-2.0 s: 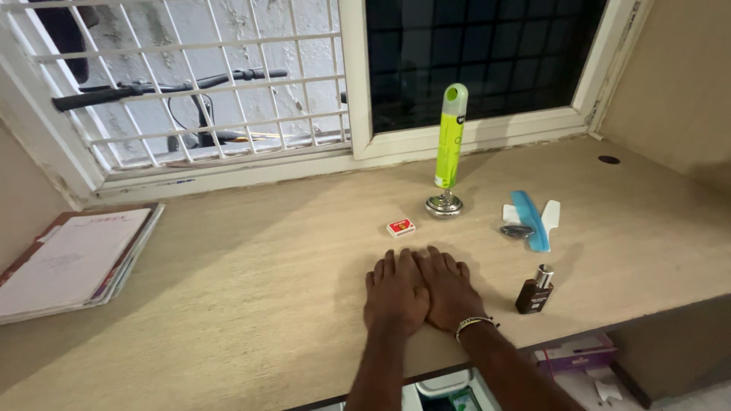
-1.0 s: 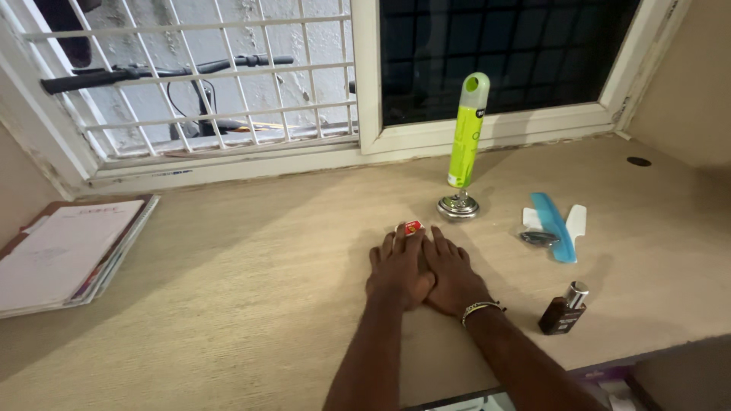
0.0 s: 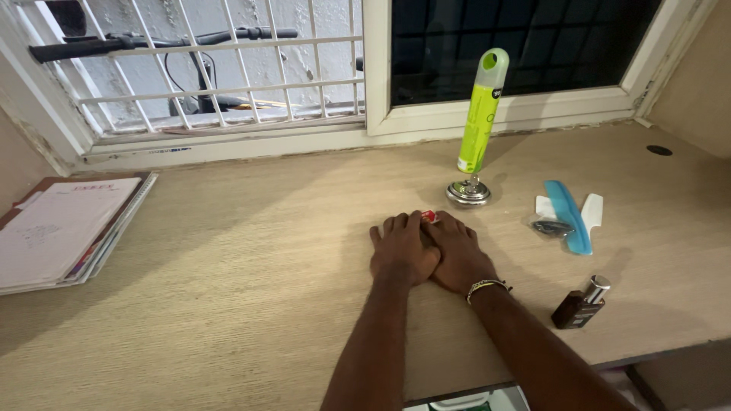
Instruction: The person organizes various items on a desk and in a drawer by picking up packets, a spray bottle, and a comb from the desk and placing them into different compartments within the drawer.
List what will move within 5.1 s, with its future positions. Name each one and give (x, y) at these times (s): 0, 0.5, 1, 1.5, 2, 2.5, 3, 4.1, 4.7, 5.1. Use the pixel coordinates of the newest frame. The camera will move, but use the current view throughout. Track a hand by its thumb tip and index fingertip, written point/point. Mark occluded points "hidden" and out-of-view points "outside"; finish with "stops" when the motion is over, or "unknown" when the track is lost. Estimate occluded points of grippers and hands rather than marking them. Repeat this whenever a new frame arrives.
red and white matchbox: (427, 217) (428, 233) (436, 273) (445, 326) (459, 397) outside outside outside outside outside
left hand: (433, 254)/(420, 218) (433, 246)/(424, 221) (435, 264)/(437, 234) (444, 318)/(428, 278) outside/(433, 367) outside outside outside outside outside
right hand: (417, 259)/(419, 221) (424, 249)/(425, 224) (428, 268)/(429, 257) (438, 328)/(431, 301) (455, 397)/(448, 348) outside outside outside outside outside

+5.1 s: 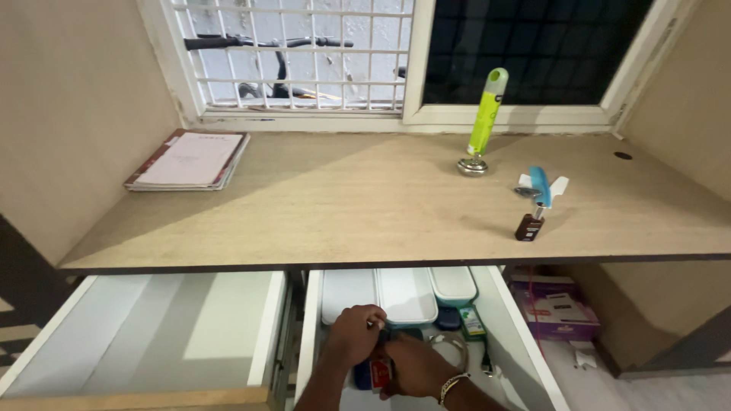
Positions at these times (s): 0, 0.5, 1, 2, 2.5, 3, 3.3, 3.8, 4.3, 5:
red and white matchbox: (380, 373) (359, 402) (351, 403) outside (342, 410) (342, 404) (343, 400) (340, 382) (340, 382) hidden
left hand: (378, 327)/(384, 321) (357, 353)/(365, 345) (362, 346)/(366, 344) (364, 346)/(370, 345) (361, 350)/(363, 349) (357, 343)/(358, 342) (358, 341)/(358, 342) (360, 330)/(362, 331) (369, 319)/(373, 314) (406, 303)/(405, 298)
right hand: (384, 403)/(373, 362) (358, 401)/(348, 393) outside/(340, 397) outside outside outside/(349, 403) outside/(350, 393) (363, 386)/(357, 373) (389, 351)/(384, 333) (410, 294)/(409, 284)

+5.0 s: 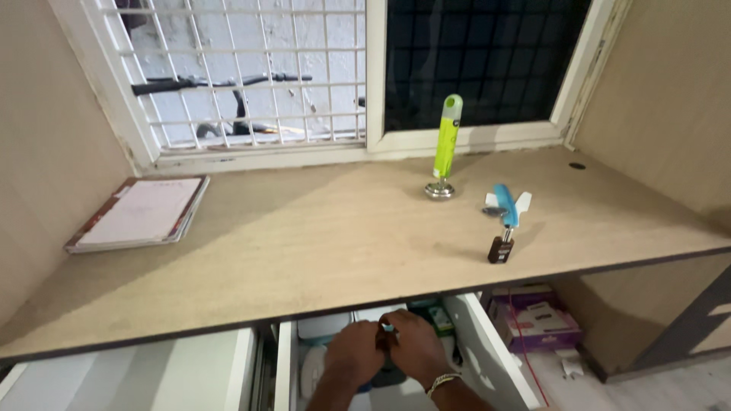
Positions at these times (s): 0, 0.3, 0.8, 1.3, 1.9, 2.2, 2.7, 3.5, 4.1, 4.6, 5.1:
left hand: (381, 347)/(380, 341) (380, 341)/(379, 333) (380, 326)/(374, 320) (393, 294)/(389, 294) (408, 264)/(407, 242) (412, 252)/(410, 226) (410, 239)/(406, 216) (416, 218)/(411, 201) (421, 202)/(418, 187) (418, 201)/(419, 184) (417, 196)/(417, 182)
right hand: (384, 336)/(382, 325) (382, 318)/(378, 309) (384, 315)/(377, 305) (410, 291)/(409, 268) (420, 257)/(412, 242) (420, 248)/(417, 226) (418, 235)/(422, 212) (417, 211)/(439, 188) (422, 195)/(452, 173) (421, 191)/(451, 176) (421, 192)/(446, 180)

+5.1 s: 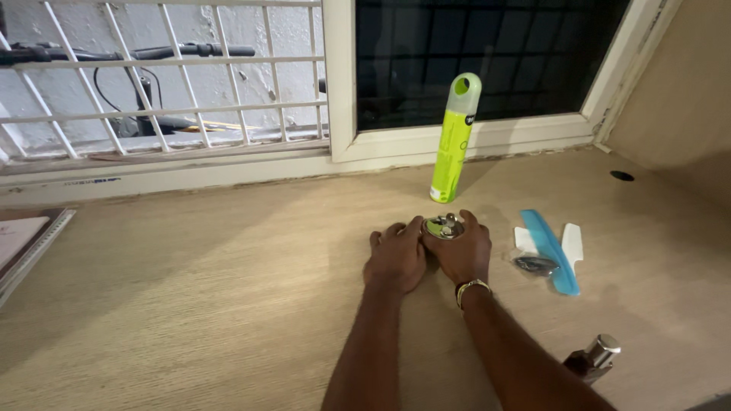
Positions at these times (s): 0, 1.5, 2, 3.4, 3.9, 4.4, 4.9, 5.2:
round steel container with knob: (443, 227) (430, 311) (425, 389) outside outside outside hidden hidden
left hand: (419, 246)/(417, 219) (410, 296)/(407, 278) (403, 372)/(405, 339) outside outside outside outside outside
right hand: (424, 235)/(464, 212) (407, 348)/(433, 291) outside/(425, 367) outside outside outside outside outside

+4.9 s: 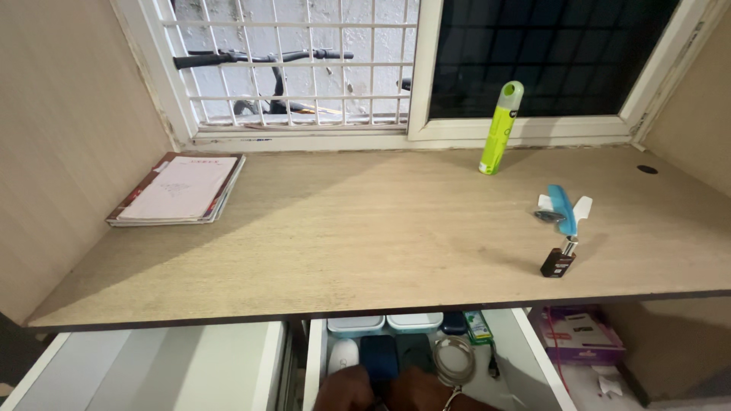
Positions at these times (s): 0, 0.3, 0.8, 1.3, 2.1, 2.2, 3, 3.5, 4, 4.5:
round steel container with knob: hidden hidden hidden (403, 403) (454, 363) (453, 360) (460, 358) (462, 358) (465, 359) (474, 355)
left hand: (358, 409)/(354, 389) (359, 407)/(355, 388) (362, 403)/(357, 386) (395, 390)/(391, 383) (447, 348)/(444, 345) (444, 351)/(444, 345) (437, 373)/(434, 356) (439, 373)/(441, 364) (447, 375)/(441, 336) (460, 377)/(465, 335)
right hand: (389, 401)/(390, 394) (385, 403)/(388, 397) (387, 404)/(391, 399) (426, 403)/(434, 398) (472, 390)/(457, 337) (469, 389)/(459, 341) (471, 377)/(461, 329) (474, 390)/(461, 327) (484, 362)/(466, 320) (492, 359)/(496, 360)

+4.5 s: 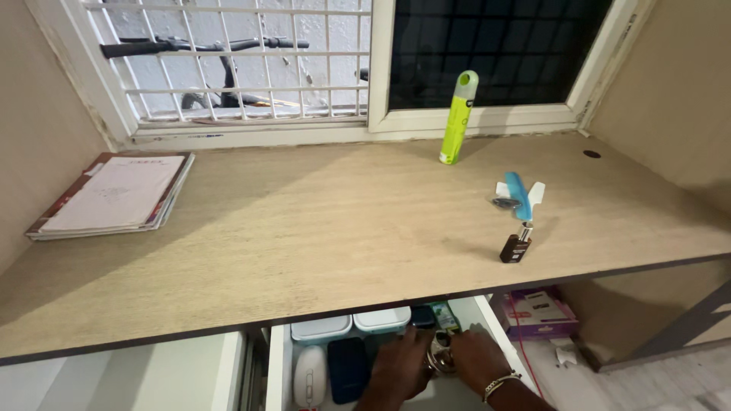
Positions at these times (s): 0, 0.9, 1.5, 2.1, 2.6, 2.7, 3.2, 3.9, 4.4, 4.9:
round steel container with knob: (442, 352) (442, 356) (448, 353) (437, 360) (435, 358) (434, 357) (440, 364) (454, 362) stops
small black cable: (462, 362) (462, 362) (462, 362) (462, 362) (462, 362) (462, 362) (462, 362) outside (422, 390) (391, 363)
left hand: (428, 376)/(432, 333) (447, 378)/(436, 340) (441, 376)/(437, 339) (420, 360)/(416, 354) (421, 357)/(419, 356) (416, 362)/(415, 357) (421, 397)/(419, 379) (387, 377)/(386, 365) (379, 378)/(376, 361) (385, 368)/(387, 358)
right hand: (460, 354)/(463, 355) (448, 347)/(448, 333) (454, 371)/(454, 357) (447, 372)/(447, 359) (445, 377)/(444, 358) (445, 368)/(443, 355) (443, 370)/(449, 360) outside (419, 386)/(433, 390) (391, 358)/(402, 355)

